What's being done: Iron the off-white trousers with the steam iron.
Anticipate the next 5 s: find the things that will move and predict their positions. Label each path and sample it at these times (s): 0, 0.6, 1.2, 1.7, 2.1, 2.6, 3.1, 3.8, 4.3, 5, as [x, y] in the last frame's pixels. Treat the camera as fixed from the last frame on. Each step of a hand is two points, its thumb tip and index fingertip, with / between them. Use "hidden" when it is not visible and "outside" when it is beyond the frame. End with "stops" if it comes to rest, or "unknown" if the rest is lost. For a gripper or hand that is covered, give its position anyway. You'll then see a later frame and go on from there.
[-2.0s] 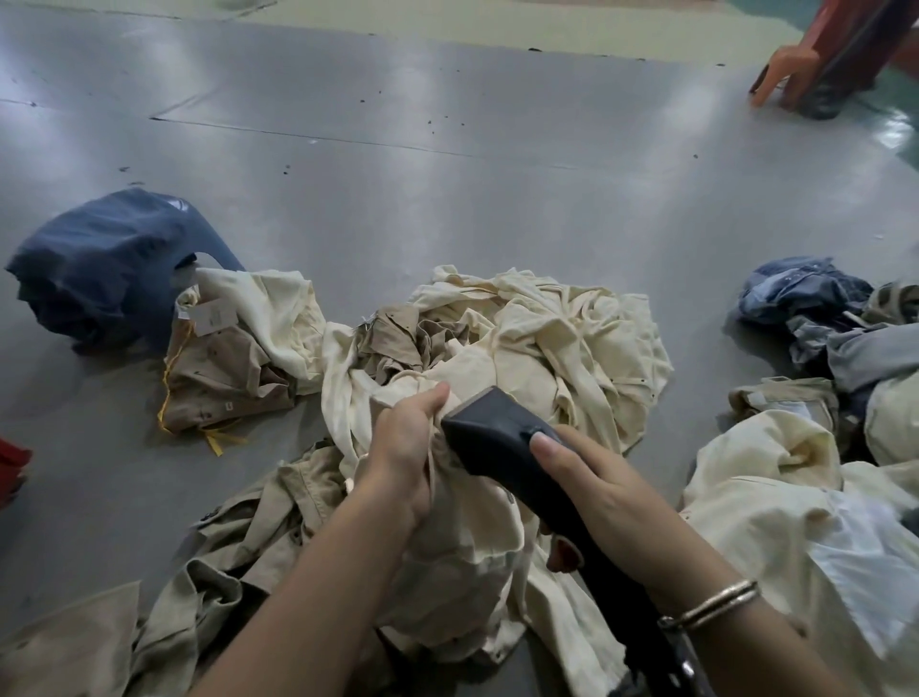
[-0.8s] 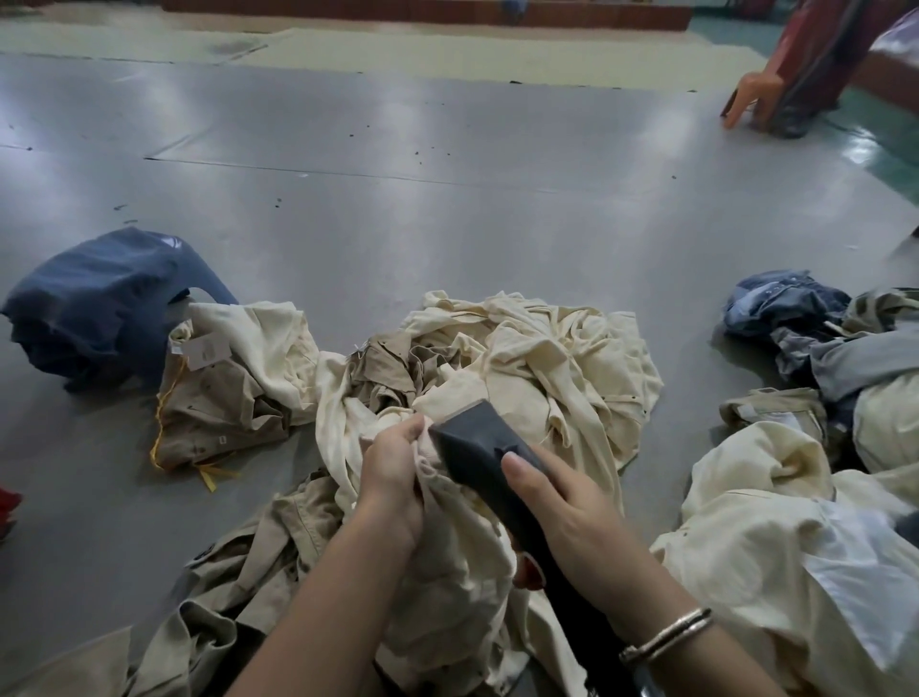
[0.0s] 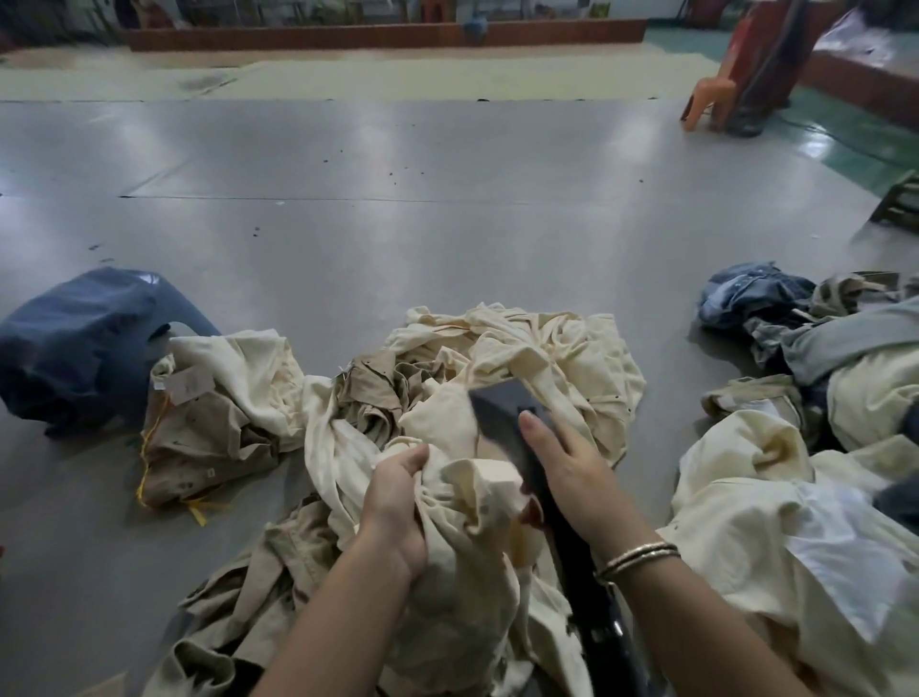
black handheld iron with hose: [531, 453] [499, 463] [603, 383] [674, 417] [554, 435] [658, 407] [503, 456] [638, 403] [631, 433] [595, 511]
off-white trousers: [459, 553] [453, 543] [502, 504] [428, 489] [454, 496] [455, 473] [436, 521] [494, 494] [505, 506] [487, 576]
left hand: [428, 447]/[466, 464] [464, 419]/[523, 427] [474, 499]/[478, 483] [403, 419]/[377, 442] [450, 436]/[472, 455] [327, 389]/[377, 389] [390, 405]/[435, 416] [452, 437]/[482, 492] [479, 501]/[491, 461] [441, 514]/[459, 462]
right hand: [513, 416]/[506, 416] [453, 528]/[494, 387] [643, 552]/[557, 486] [616, 426]/[667, 349] [502, 473]/[553, 376] [612, 409]/[666, 352] [469, 506]/[504, 383] [579, 460]/[602, 364] [585, 462]/[609, 359] [565, 594]/[546, 448]

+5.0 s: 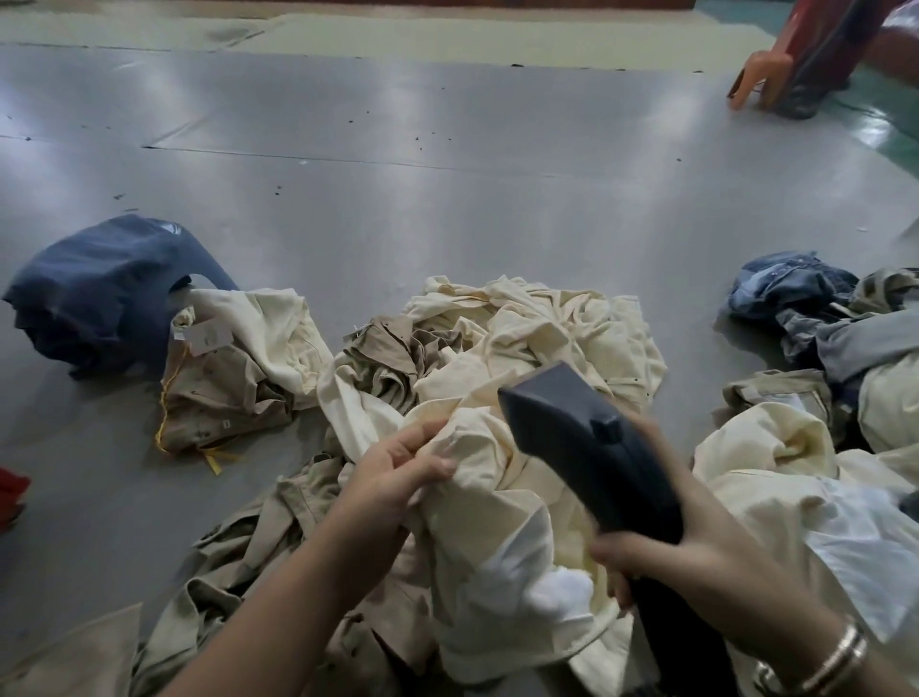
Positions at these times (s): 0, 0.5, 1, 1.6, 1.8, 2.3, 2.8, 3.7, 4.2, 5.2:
black handheld iron with hose: [625, 481] [627, 479] [591, 477] [596, 456] [595, 452] [593, 440] [582, 486] [606, 477] [592, 487] [617, 417]
off-white trousers: [503, 539] [517, 556] [508, 562] [509, 548] [511, 567] [494, 556] [487, 542] [498, 534] [491, 543] [487, 517]
left hand: [459, 474]/[480, 424] [470, 471]/[487, 441] [517, 502]/[516, 447] [501, 468]/[512, 465] [558, 503]/[525, 479] [505, 472]/[491, 480] [445, 427]/[440, 440] [477, 437]/[465, 448] [448, 435]/[448, 421] [427, 430]/[429, 404]
right hand: [585, 562]/[577, 413] [587, 540]/[577, 419] [552, 543]/[542, 454] [523, 499]/[588, 385] [539, 503]/[590, 382] [539, 481]/[588, 365] [555, 565]/[530, 426] [577, 524]/[551, 425] [577, 560]/[543, 444] [548, 449]/[600, 353]

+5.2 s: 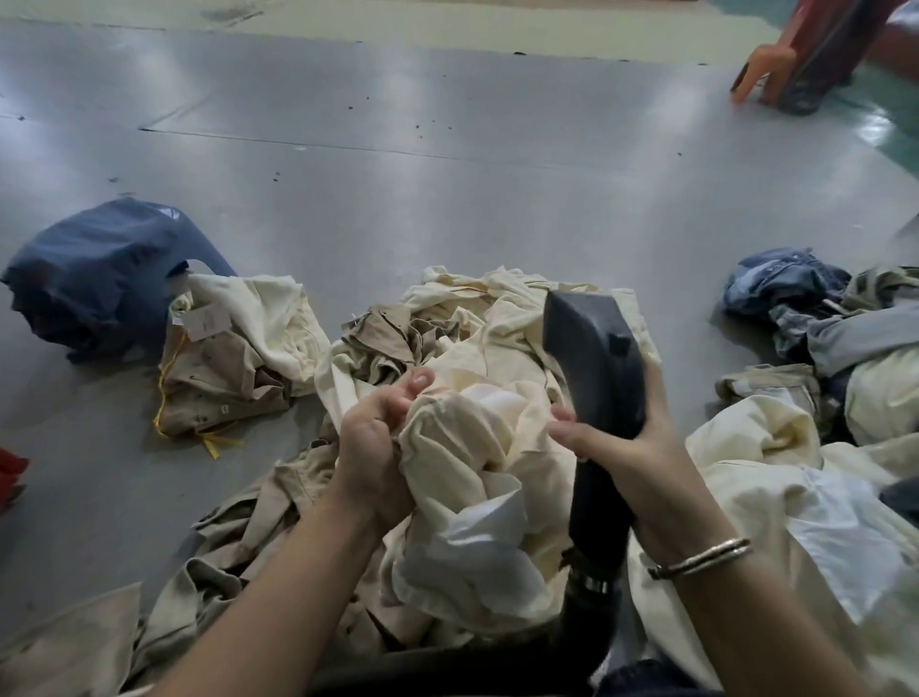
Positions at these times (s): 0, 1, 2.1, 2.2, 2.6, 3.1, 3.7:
black handheld iron with hose: [607, 402] [701, 354] [588, 423] [610, 385] [609, 383] [626, 361] [521, 473]
off-white trousers: [481, 496] [512, 452] [467, 436] [485, 433] [508, 476] [500, 479] [463, 523]
left hand: [424, 412]/[427, 388] [457, 444]/[474, 441] [436, 359]/[457, 362] [491, 403]/[507, 396] [523, 451]/[535, 427] [544, 469]/[555, 424] [452, 404]/[493, 409]
right hand: [540, 432]/[593, 340] [637, 389]/[664, 316] [531, 470]/[570, 351] [542, 428]/[615, 309] [556, 423]/[601, 315] [569, 397]/[601, 317] [491, 474]/[497, 396]

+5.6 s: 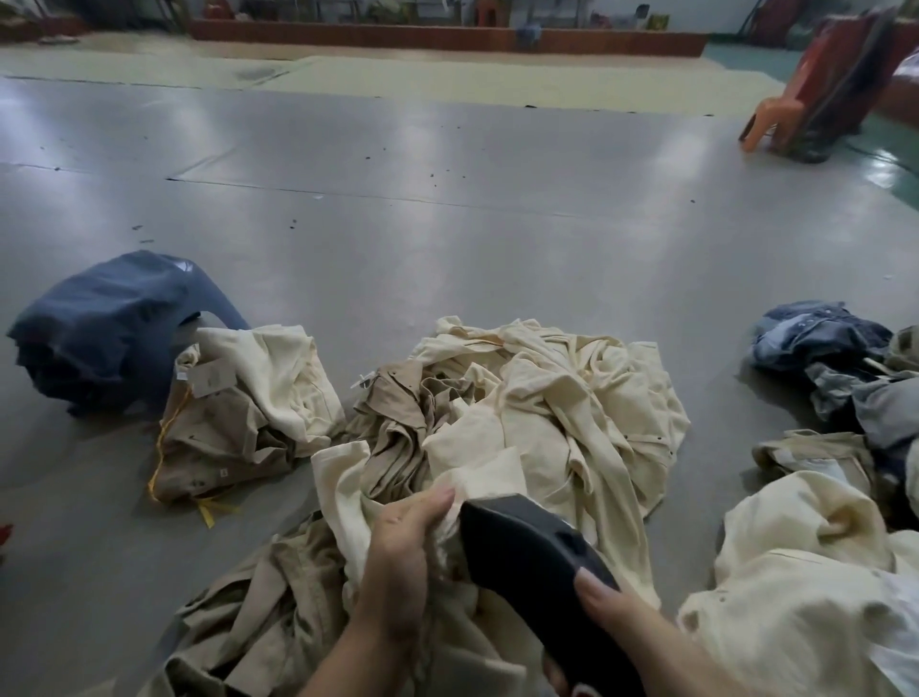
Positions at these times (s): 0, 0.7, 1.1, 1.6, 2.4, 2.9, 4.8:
black handheld iron with hose: [560, 596] [562, 600] [621, 599] [548, 612] [586, 567] [673, 529] [711, 522]
off-white trousers: [459, 604] [476, 622] [514, 637] [482, 664] [497, 670] [480, 606] [701, 641]
left hand: [471, 495]/[494, 511] [443, 510]/[449, 513] [425, 528]/[438, 515] [426, 442]/[468, 460] [448, 469]/[475, 492] [464, 498]/[424, 444] [620, 572]/[609, 568]
right hand: [586, 585]/[567, 562] [592, 516]/[557, 549] [600, 521]/[588, 613] [521, 548]/[511, 537] [572, 520]/[539, 572] [672, 474]/[633, 480] [681, 480]/[690, 465]

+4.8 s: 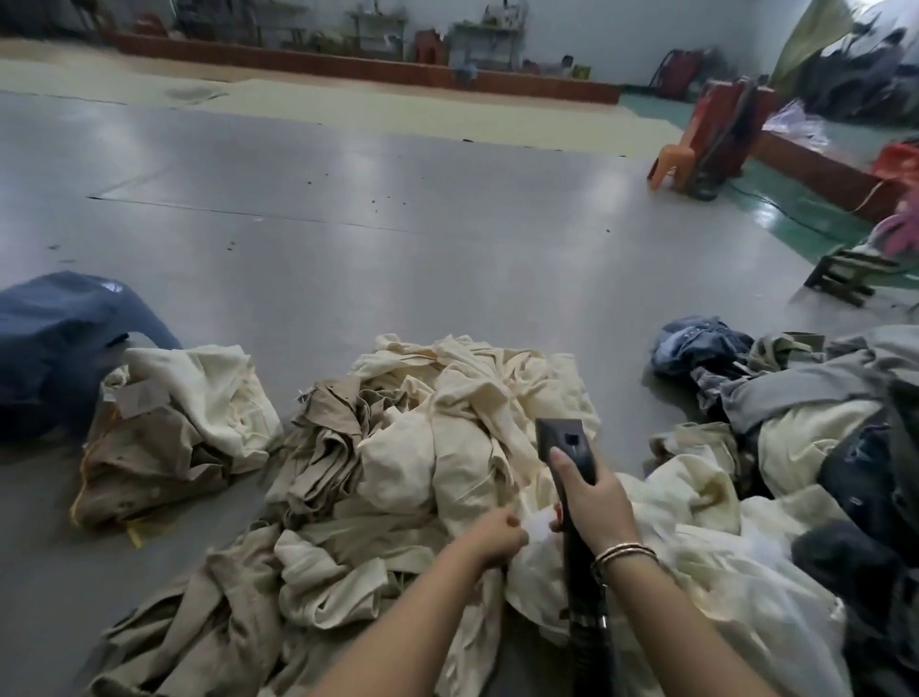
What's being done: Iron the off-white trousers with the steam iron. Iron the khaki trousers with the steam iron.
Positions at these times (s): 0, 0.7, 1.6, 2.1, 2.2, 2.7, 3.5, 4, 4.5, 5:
black handheld iron with hose: [574, 481] [446, 490] [401, 474] [544, 449] [568, 461] [554, 485] [527, 500] [496, 504] [484, 492] [453, 463]
off-white trousers: [553, 560] [572, 517] stops
khaki trousers: hidden [316, 469] [328, 463] [410, 402] [433, 407] [463, 509] [429, 526] [391, 550] [392, 542] [397, 553]
left hand: [520, 539]/[515, 539] [362, 472]/[348, 451] [341, 462]/[343, 473] [357, 304]/[394, 310] [366, 343]/[385, 353] [366, 566]/[369, 564] [368, 469]/[369, 464] [379, 525]/[390, 558] [380, 524]/[387, 502] [395, 442]/[425, 447]
right hand: [550, 449]/[564, 441] [422, 477]/[452, 453] [379, 471]/[412, 442] [530, 442]/[536, 427] [555, 443]/[557, 435] [541, 467]/[541, 455] [511, 492]/[512, 484] [477, 503]/[484, 485] [452, 508]/[478, 466] [414, 490]/[443, 424]

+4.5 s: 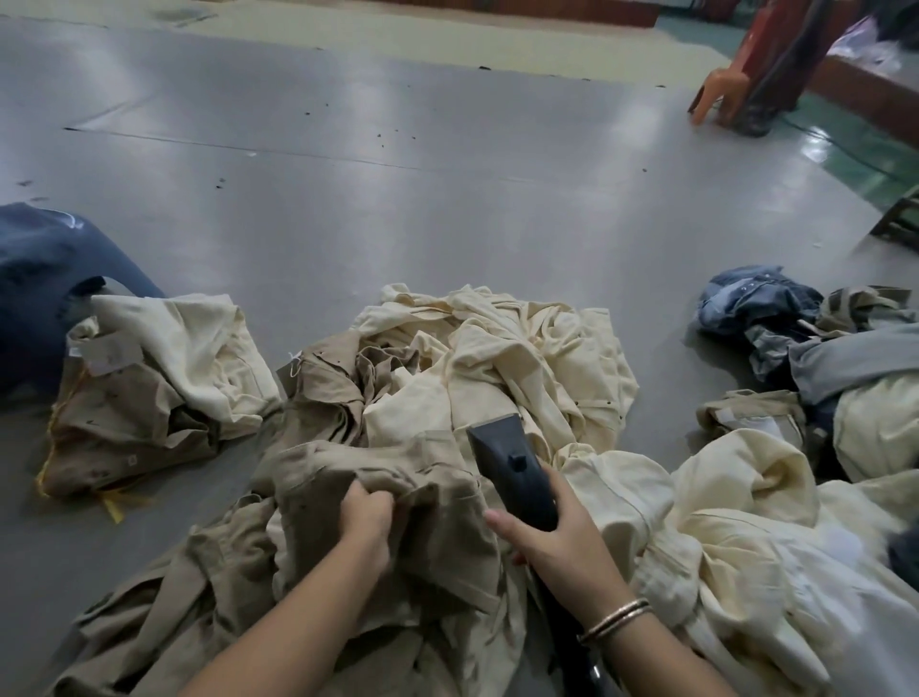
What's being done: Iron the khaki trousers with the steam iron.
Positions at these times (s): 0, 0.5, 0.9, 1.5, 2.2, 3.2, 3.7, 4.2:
black handheld iron with hose: [524, 489] [491, 463] [564, 451] [574, 456] [516, 570] [604, 528] [573, 497] [608, 462]
khaki trousers: [402, 532] [407, 600] [425, 566] [383, 536] [372, 549] [448, 552] [454, 606] [471, 607]
left hand: [387, 509]/[396, 483] [405, 429]/[448, 433] [369, 449]/[400, 462] [313, 385]/[361, 379] [312, 410]/[358, 378] [376, 510]/[390, 519] [440, 507]/[462, 506] [456, 493]/[453, 493]
right hand: [482, 511]/[514, 451] [433, 504]/[476, 404] [501, 486]/[549, 389] [518, 497]/[542, 414] [515, 696]/[468, 587] [579, 651]/[548, 561] [471, 548]/[539, 409] [536, 507]/[569, 411]

